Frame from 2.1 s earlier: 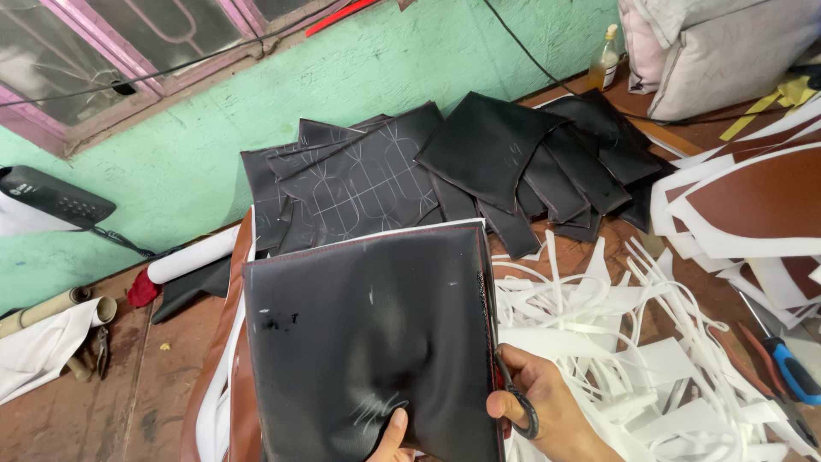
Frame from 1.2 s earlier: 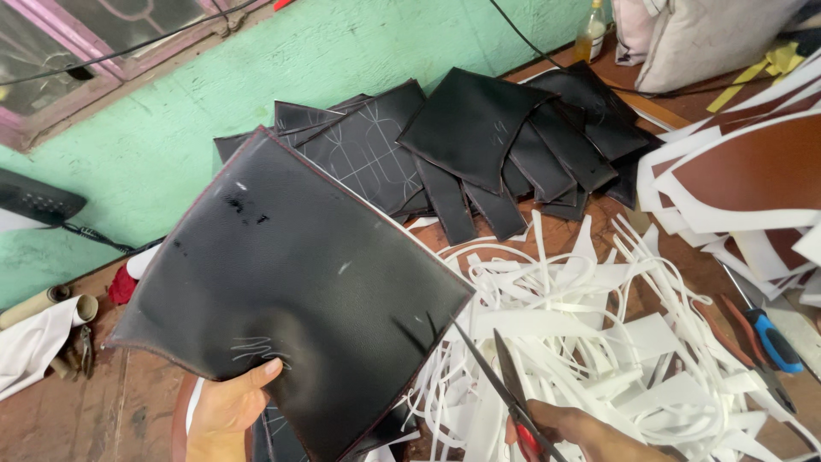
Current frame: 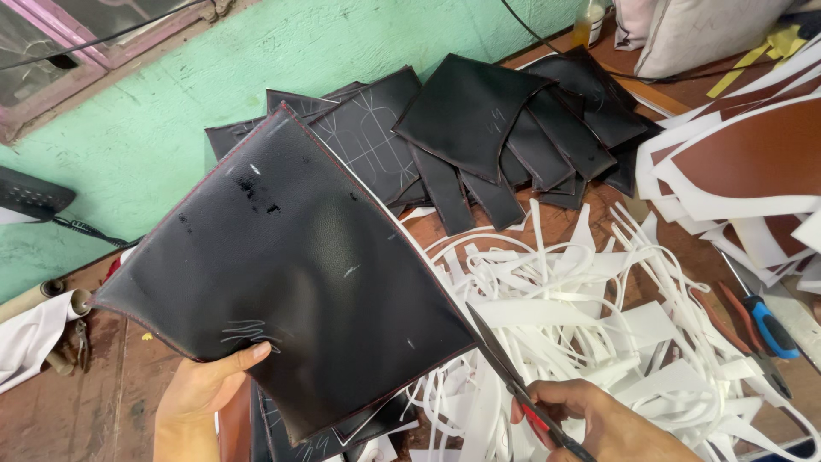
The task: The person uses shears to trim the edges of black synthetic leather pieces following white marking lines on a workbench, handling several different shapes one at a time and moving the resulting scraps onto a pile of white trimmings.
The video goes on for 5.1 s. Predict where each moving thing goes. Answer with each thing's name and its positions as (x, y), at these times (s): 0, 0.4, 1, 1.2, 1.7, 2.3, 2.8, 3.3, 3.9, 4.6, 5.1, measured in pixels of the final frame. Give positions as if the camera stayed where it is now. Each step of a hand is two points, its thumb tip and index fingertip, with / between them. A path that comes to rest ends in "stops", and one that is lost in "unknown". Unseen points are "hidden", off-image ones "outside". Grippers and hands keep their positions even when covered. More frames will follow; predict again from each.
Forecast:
shears with red and black handles: (516, 385) (513, 384) (506, 373) (509, 376) (506, 354) (515, 350) (553, 323) (583, 386) (554, 406) (483, 448) outside
squarish black leather panel: (293, 276) (298, 283) (330, 300) (334, 304) (379, 327) (397, 338) (425, 313) (445, 109) (449, 117) stops
narrow curved black leather piece: hidden hidden hidden hidden hidden hidden (300, 346) (300, 346) (300, 346) (286, 342) (329, 344)
left hand: (256, 351)/(254, 310) (266, 358)/(258, 309) (285, 366)/(281, 316) (288, 370)/(283, 322) (326, 382)/(333, 353) (357, 395)/(360, 361) (378, 348)/(382, 323) (439, 252)/(427, 235) (328, 377)/(296, 375) (312, 360)/(287, 318) (347, 371)/(315, 317)
right hand: (550, 448)/(544, 394) (542, 442)/(533, 398) (516, 453)/(494, 402) (516, 449)/(505, 411) (517, 432)/(497, 388) (516, 401)/(492, 371) (551, 356)/(545, 355) (576, 422)/(572, 408) (537, 443)/(548, 434) outside outside

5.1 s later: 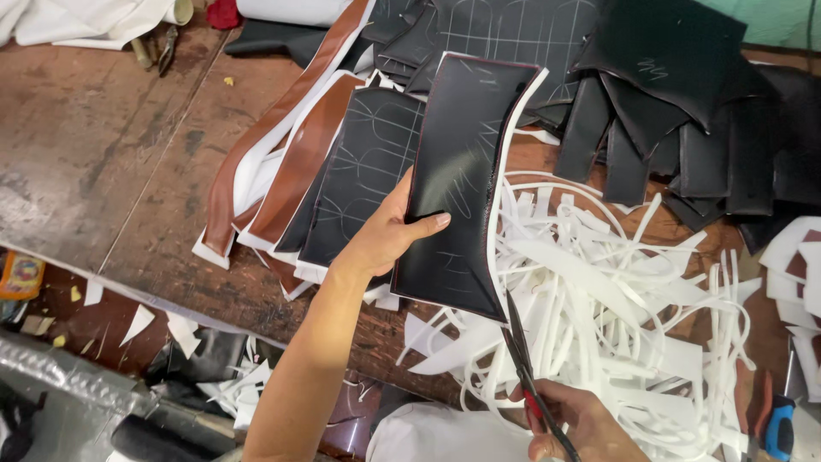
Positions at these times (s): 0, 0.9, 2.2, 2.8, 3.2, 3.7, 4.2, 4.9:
shears with red and black handles: (527, 379) (542, 367) (551, 342) (550, 314) (557, 302) (573, 289) (575, 300) (584, 387)
narrow curved black leather piece: (462, 186) (508, 215) (519, 313) (545, 348) (554, 350) (567, 356) (560, 350) (514, 298)
left hand: (448, 222)/(440, 155) (486, 251)/(475, 182) (514, 346)/(510, 312) (514, 304)/(493, 244) (530, 322)/(508, 266) (542, 329)/(529, 287) (524, 312)/(511, 264) (492, 279)/(517, 240)
right hand: (532, 437)/(520, 400) (540, 432)/(533, 400) (548, 403)/(531, 363) (553, 400)/(557, 361) (550, 383)/(537, 356) (551, 367)/(538, 337) (555, 354)/(550, 327) (609, 458)/(570, 401)

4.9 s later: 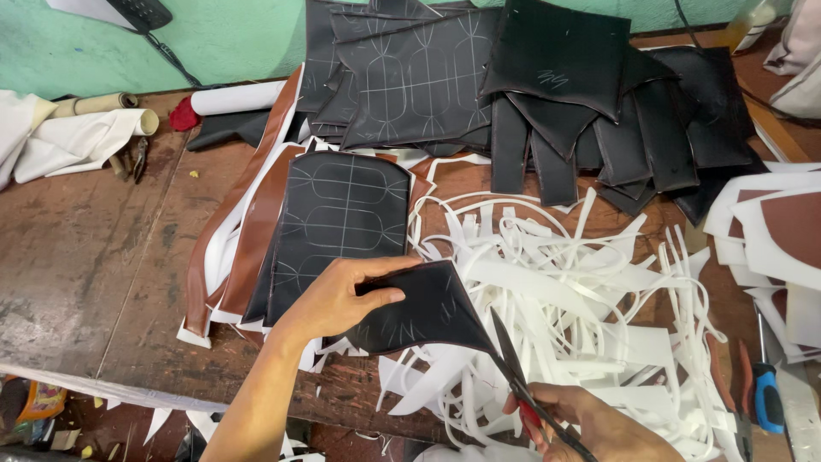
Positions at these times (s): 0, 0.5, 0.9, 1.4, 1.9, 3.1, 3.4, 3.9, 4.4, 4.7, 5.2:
shears with red and black handles: (518, 385) (512, 373) (512, 371) (501, 376) (531, 389) (506, 404) (506, 395) (513, 380) (511, 363) (510, 343) (517, 358)
narrow curved black leather piece: (404, 312) (412, 325) (419, 334) (431, 342) (431, 349) (407, 279) (443, 309) (464, 329) (465, 340) (463, 346) (433, 322)
left hand: (401, 300)/(418, 262) (414, 309)/(429, 272) (428, 315)/(443, 279) (445, 361)/(465, 373) (435, 356)/(429, 348) (412, 313)/(379, 263) (442, 338)/(416, 281) (456, 358)/(436, 303) (457, 369)/(447, 315) (455, 375)/(449, 324) (426, 329)/(415, 285)
right hand: (538, 447)/(517, 403) (511, 443)/(510, 404) (506, 425)/(504, 401) (496, 431)/(502, 414) (525, 428)/(525, 423) outside/(510, 449) (514, 461)/(497, 417) (508, 432)/(508, 415) (499, 411)/(501, 391) (498, 389)/(503, 373) (506, 421)/(506, 388)

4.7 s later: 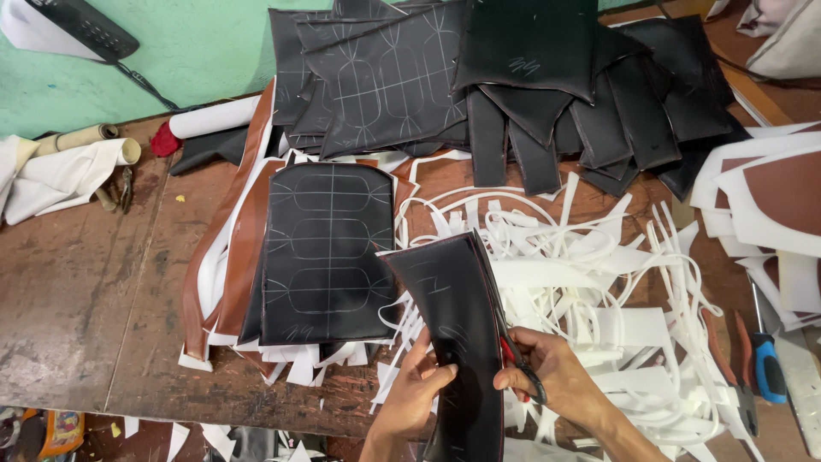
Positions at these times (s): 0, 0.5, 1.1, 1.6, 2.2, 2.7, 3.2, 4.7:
shears with red and black handles: (503, 334) (512, 348) (509, 395) (511, 383) (505, 377) (499, 375) (504, 376) (535, 341)
narrow curved black leather piece: (459, 340) (424, 320) (395, 324) (395, 336) (403, 347) (410, 362) (422, 372) (541, 69)
left hand: (453, 370)/(444, 320) (417, 328)/(404, 284) (378, 333)/(381, 281) (381, 343)/(388, 293) (390, 355)/(399, 306) (395, 368)/(404, 322) (408, 380)/(424, 335) (300, 288)/(271, 280)
right hand: (493, 381)/(499, 364) (504, 412)/(504, 379) (536, 450)/(524, 401) (529, 437)/(535, 391) (506, 446)/(507, 416) (496, 435)/(495, 408) (497, 419)/(501, 407) (523, 365)/(535, 359)

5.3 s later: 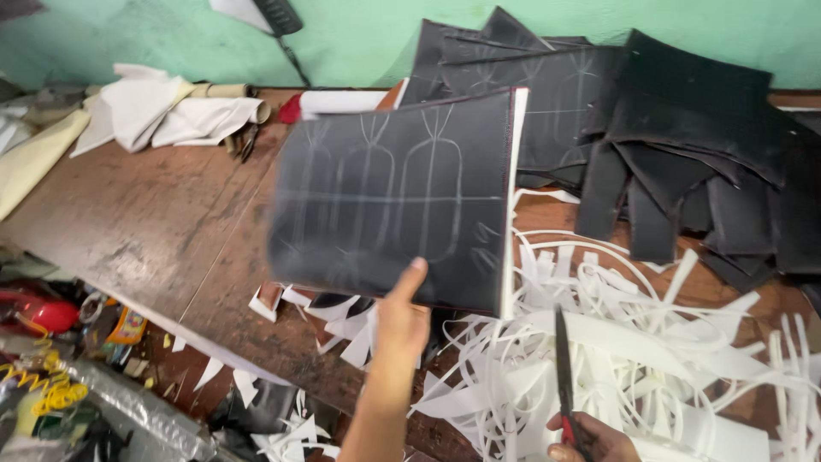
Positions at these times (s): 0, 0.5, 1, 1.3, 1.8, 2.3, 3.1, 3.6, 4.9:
shears with red and black handles: (566, 400) (566, 409) (567, 418) (548, 419) (548, 426) (549, 415) (558, 394) (560, 377) (582, 345)
large black leather panel with oval markings: (395, 203) (457, 282) (437, 284) (433, 283) (443, 288) (451, 302) (453, 326) (452, 338) (479, 332)
left hand: (415, 263)/(404, 243) (495, 306)/(492, 296) (489, 319)/(495, 307) (489, 325)/(497, 318) (492, 335)/(503, 336) (493, 354)/(502, 350) (498, 389)/(508, 383) (493, 409)/(498, 402) (495, 390)/(494, 371)

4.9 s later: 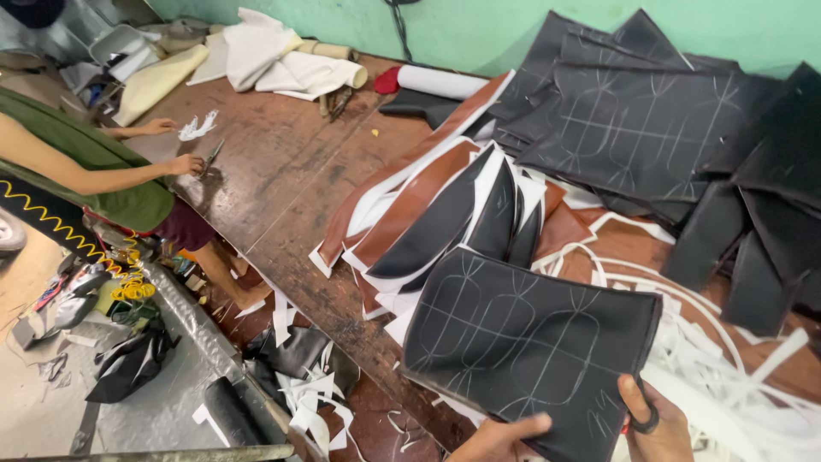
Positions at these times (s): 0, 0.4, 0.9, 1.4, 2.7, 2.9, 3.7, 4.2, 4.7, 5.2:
shears with red and black handles: (639, 391) (643, 383) (605, 397) (580, 419) (628, 447) (628, 440) (644, 422) (653, 413) (688, 420) (725, 430)
large black leather panel with oval markings: (529, 349) (539, 338) (602, 164) (530, 56) (496, 97) (500, 109) (481, 149) (477, 170) (472, 203) (486, 227)
left hand: (536, 413)/(534, 392) (511, 348)/(506, 328) (492, 181)/(496, 146) (434, 135)/(441, 90) (427, 149)/(448, 107) (433, 167)/(448, 117) (420, 197)/(432, 173) (422, 228)/(433, 199) (421, 244)/(430, 213) (436, 259)/(442, 225)
right hand: (623, 374)/(610, 381) (617, 380)/(615, 366) (584, 444)/(572, 413) (576, 443)/(557, 432) outside outside outside/(611, 456) outside/(626, 450) outside/(670, 442) outside/(685, 454)

